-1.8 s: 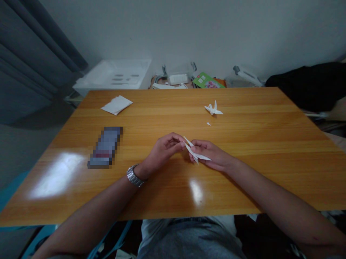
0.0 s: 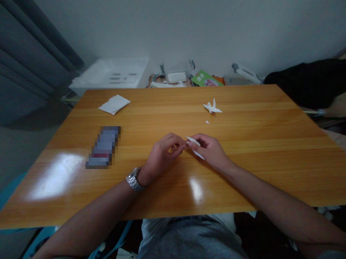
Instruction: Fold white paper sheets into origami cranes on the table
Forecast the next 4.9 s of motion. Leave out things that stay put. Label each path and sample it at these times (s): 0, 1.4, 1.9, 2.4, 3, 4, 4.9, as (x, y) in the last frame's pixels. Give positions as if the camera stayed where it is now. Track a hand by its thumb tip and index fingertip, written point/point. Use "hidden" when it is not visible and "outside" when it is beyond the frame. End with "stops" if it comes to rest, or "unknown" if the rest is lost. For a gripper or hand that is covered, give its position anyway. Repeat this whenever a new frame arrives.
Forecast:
white origami crane: (194, 147) (191, 146) (185, 143) stops
left hand: (185, 146)/(185, 146) (183, 142)/(181, 143) (178, 137)/(177, 139) (178, 138)/(175, 141) (182, 141)/(185, 140) (180, 138)/(178, 142) (179, 139)/(178, 142)
right hand: (188, 144)/(187, 144) (187, 144)/(187, 145) (188, 142)/(193, 138) (188, 143)/(191, 144) (191, 141)/(191, 142) (194, 139)/(194, 141) (195, 139)/(196, 141)

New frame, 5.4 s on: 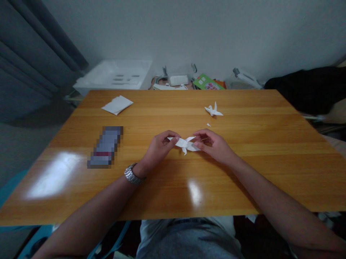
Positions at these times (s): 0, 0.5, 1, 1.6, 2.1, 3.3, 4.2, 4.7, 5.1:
white origami crane: (185, 145) (189, 148) (206, 124) stops
left hand: (179, 138)/(179, 140) (175, 135)/(177, 132) (175, 137)/(176, 138) (176, 141)/(178, 142) (176, 142)/(178, 142) (176, 142)/(178, 141) (117, 114)/(115, 108) (114, 111)/(115, 112) (110, 105)/(107, 106)
right hand: (194, 144)/(193, 136) (196, 144)/(195, 143) (213, 123)/(213, 124) (215, 122)/(215, 122) (217, 121)/(222, 115) (188, 153)/(181, 143) (188, 151)/(182, 144) stops

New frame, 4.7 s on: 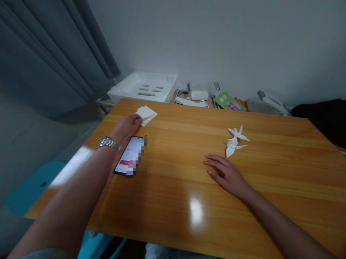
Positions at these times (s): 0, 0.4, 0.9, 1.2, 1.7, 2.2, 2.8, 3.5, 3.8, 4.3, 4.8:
white paper sheet: (145, 114) (145, 112) (172, 127) (199, 158) (206, 167) (206, 167) (205, 167) (208, 167) (207, 165) (203, 160) (205, 163)
left hand: (142, 120)/(141, 121) (140, 115)/(136, 115) (161, 133)/(161, 131) (188, 164)/(189, 159) (200, 177)/(200, 173) (202, 169)/(202, 153) (203, 170)/(203, 153) (203, 174)/(208, 160) (202, 176)/(208, 166) (201, 178)/(202, 157) (200, 172)/(203, 162)
right hand: (210, 172)/(204, 164) (210, 171)/(204, 164) (216, 165)/(211, 160) (235, 159)/(228, 156) (208, 170)/(204, 155) (208, 171)/(203, 156) (206, 172)/(204, 154) (209, 172)/(210, 154) (210, 171)/(210, 153) (215, 173)/(210, 164) (213, 180)/(208, 167)

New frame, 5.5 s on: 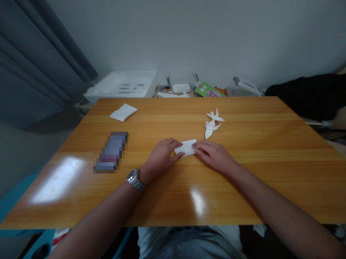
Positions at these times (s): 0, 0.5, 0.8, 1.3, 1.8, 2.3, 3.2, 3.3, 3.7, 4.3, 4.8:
white paper sheet: (185, 147) (186, 148) (186, 149) (187, 152) (189, 150) (189, 150) (190, 150) (190, 150) (190, 150) (191, 154) (191, 156)
right hand: (196, 151)/(193, 151) (194, 146)/(191, 147) (193, 148)/(190, 143) (193, 150)/(192, 147) (194, 147)/(194, 145) (194, 147)/(194, 145) (194, 147)/(195, 147) (194, 147)/(196, 147) (194, 146)/(195, 148) (193, 149)/(194, 152) (192, 150)/(192, 152)

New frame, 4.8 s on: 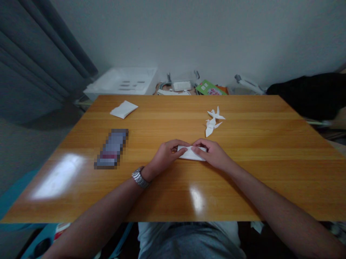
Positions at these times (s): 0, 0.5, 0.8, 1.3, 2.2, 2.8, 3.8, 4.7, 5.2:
white paper sheet: (191, 153) (192, 150) (193, 150) (194, 159) (193, 153) (192, 161) (187, 158) (191, 156) (193, 152)
left hand: (187, 149)/(189, 146) (186, 146)/(184, 146) (186, 145)/(184, 146) (187, 151)/(185, 152) (185, 145)/(183, 148) (187, 147)/(186, 150) (183, 143)/(182, 148) (189, 147)/(183, 152) (190, 151)/(186, 155)
right hand: (193, 148)/(192, 150) (194, 145)/(195, 148) (194, 145)/(195, 148) (192, 151)/(192, 155) (194, 146)/(195, 150) (192, 147)/(194, 153) (190, 148)/(193, 153) (194, 144)/(198, 152) (197, 141)/(202, 148)

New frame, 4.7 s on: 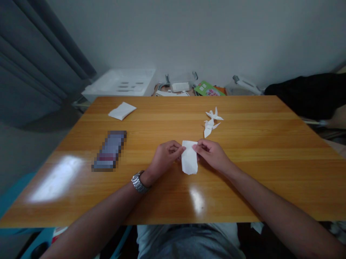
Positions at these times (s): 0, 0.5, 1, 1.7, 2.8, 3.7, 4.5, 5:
white paper sheet: (189, 158) (192, 153) (193, 151) (194, 147) (190, 158) (190, 157) (189, 156) (186, 153)
left hand: (187, 148)/(182, 153) (189, 152)/(185, 156) (190, 153)/(186, 157) (189, 152)/(186, 158) (187, 152)/(186, 153) (185, 152)/(183, 154) (185, 166)/(193, 155) (187, 164)/(190, 150)
right hand: (192, 146)/(196, 153) (196, 142)/(200, 149) (197, 140)/(201, 147) (199, 138)/(202, 144) (189, 151)/(189, 153) (196, 145)/(202, 154) (194, 145)/(193, 149) (189, 156)/(184, 144)

